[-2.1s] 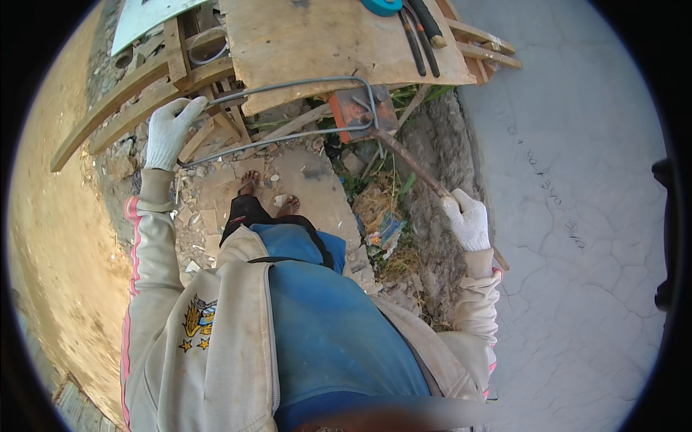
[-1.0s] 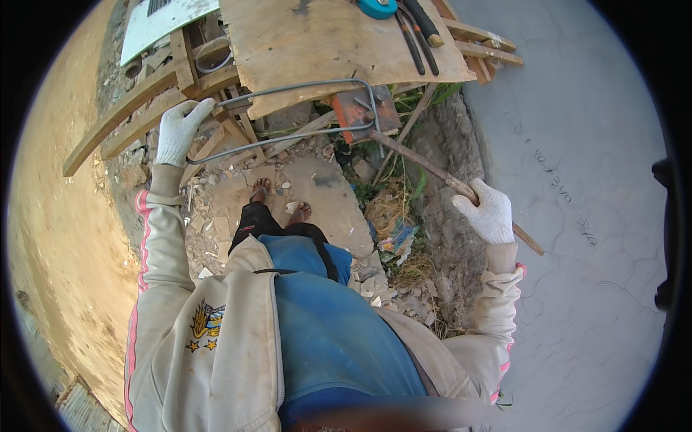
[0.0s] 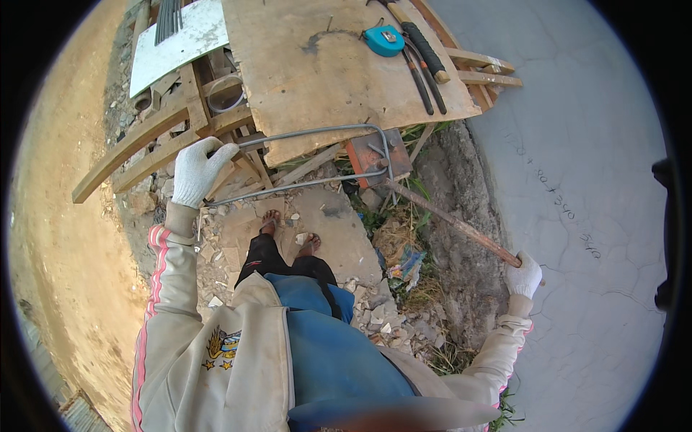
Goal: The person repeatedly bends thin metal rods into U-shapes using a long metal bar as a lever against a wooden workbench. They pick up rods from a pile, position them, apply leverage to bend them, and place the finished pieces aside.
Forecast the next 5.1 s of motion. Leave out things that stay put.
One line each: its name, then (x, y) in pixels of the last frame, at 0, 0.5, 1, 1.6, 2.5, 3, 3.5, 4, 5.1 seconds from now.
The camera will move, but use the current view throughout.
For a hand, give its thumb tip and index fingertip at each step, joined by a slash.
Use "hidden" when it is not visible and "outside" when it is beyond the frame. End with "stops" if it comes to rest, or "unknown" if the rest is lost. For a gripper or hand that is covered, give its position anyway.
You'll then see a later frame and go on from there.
bent metal rod loop: (308, 132) (310, 136) (319, 184) (318, 175) (324, 178) (311, 190) (320, 132) (278, 200) (304, 191)
long rusty bending bar: (456, 222) (465, 248) (455, 228) (460, 214) (421, 266) (383, 275) (379, 286) (316, 284) (327, 281)
left hand: (235, 148)/(221, 150) (250, 150)/(237, 130) (363, 133)/(359, 121) (365, 127)/(362, 113) (371, 128)/(369, 118) (387, 167)/(384, 152) (360, 186)/(363, 172) (378, 185)/(379, 168) (379, 178)/(383, 166)
right hand: (512, 257)/(518, 261) (515, 259)/(523, 272) (513, 258)/(517, 263) (510, 254)/(516, 261) (418, 352)/(422, 360) (341, 361)/(345, 376) (337, 391)/(338, 391) (245, 361)/(251, 368) (255, 362)/(268, 362)

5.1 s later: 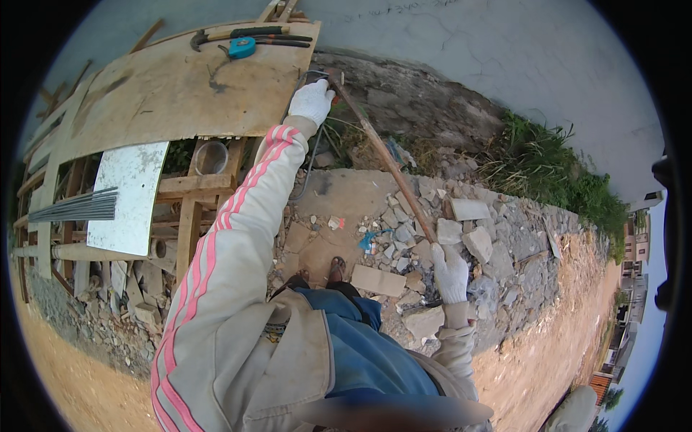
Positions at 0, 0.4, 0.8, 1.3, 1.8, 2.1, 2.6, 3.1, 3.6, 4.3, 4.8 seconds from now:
bent metal rod loop: (314, 153) (285, 118) (287, 125) (282, 123) (281, 129) (281, 125) (286, 124) (357, 140) (284, 358) hidden hidden
long rusty bending bar: (389, 160) (388, 160) (371, 168) (357, 179) (343, 180) (344, 179) (370, 161) (421, 168) (388, 196) (352, 226) (363, 228)
left hand: (334, 93)/(326, 90) (331, 169)/(320, 142) (323, 172)/(318, 151) (316, 168)/(315, 147) (317, 167)/(316, 148) (312, 163)/(308, 146) (279, 165)/(282, 165) (341, 187)/(334, 182) (293, 324)/(301, 327) (289, 344)/(291, 342) (99, 251)/(96, 253)
right hand: (434, 248)/(437, 245) (428, 249)/(424, 257) (397, 267)/(394, 283) (388, 273)/(371, 289) (354, 277)/(343, 295) (356, 275)/(346, 294) (391, 264)/(390, 274) (409, 219)/(410, 209) (389, 218)/(389, 211) (385, 234)/(385, 223) (386, 236)/(388, 233)

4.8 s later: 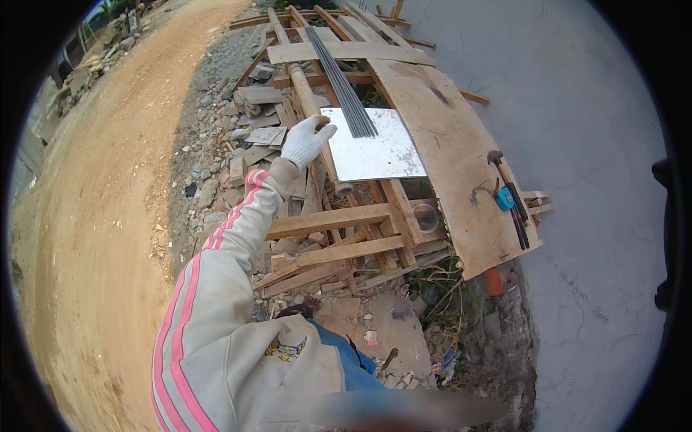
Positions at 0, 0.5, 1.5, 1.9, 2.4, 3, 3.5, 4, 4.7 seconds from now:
long rusty bending bar: (387, 362) (468, 368) (510, 296) (494, 340) (518, 362) (518, 350) (521, 331) (523, 330) (537, 341)
long thin metal rod: hidden hidden (424, 153) (488, 250) (511, 316) (512, 308) (503, 288) (502, 286) (497, 304)
left hand: (332, 128)/(325, 122) (338, 101)/(332, 105) (443, 197)/(443, 199) (491, 317)/(492, 316) (514, 315)/(509, 314) (517, 272)/(513, 264) (497, 236)/(494, 223) (498, 236)/(494, 220) (495, 232)/(491, 210)
right hand: (388, 383)/(390, 384) (422, 389)/(423, 392) (463, 313)/(474, 310) (471, 358)/(475, 357) (506, 375)/(508, 376) (506, 365)/(508, 366) (507, 351)/(505, 357) (508, 349)/(505, 353) (528, 361)/(531, 359)

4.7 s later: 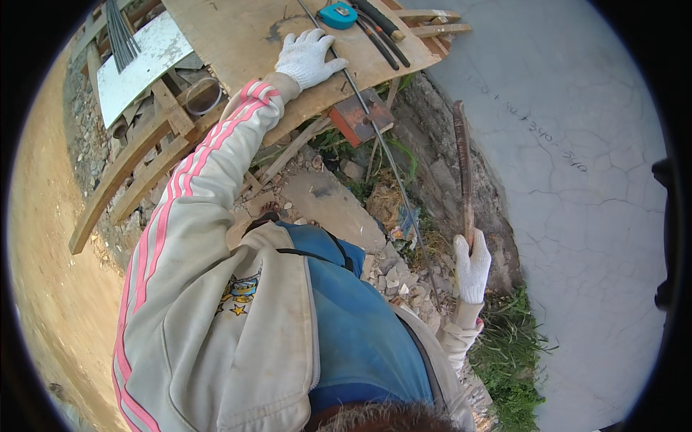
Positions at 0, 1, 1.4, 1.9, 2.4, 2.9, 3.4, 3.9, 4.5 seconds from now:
long rusty bending bar: (468, 205) (437, 150) (437, 156) (441, 155) (439, 160) (428, 187) (406, 207) (402, 215) (382, 229)
long thin metal rod: (389, 157) (374, 142) (375, 146) (379, 149) (382, 151) (351, 173) (325, 163) (354, 148) (328, 148)
left hand: (343, 62)/(330, 37) (338, 61)/(321, 35) (339, 55)/(322, 30) (434, 246)/(435, 253) (414, 279)/(401, 298) (319, 282)/(319, 294) (244, 257)/(255, 261) (242, 276)/(251, 280) (190, 216)/(205, 220)
right hand: (457, 237)/(464, 233) (451, 160)/(461, 162) (447, 164)/(458, 168) (449, 164)/(459, 167) (447, 172)/(455, 178) (430, 205)/(440, 214) (399, 234)/(409, 245) (407, 308)/(408, 313) (360, 324)/(369, 326)

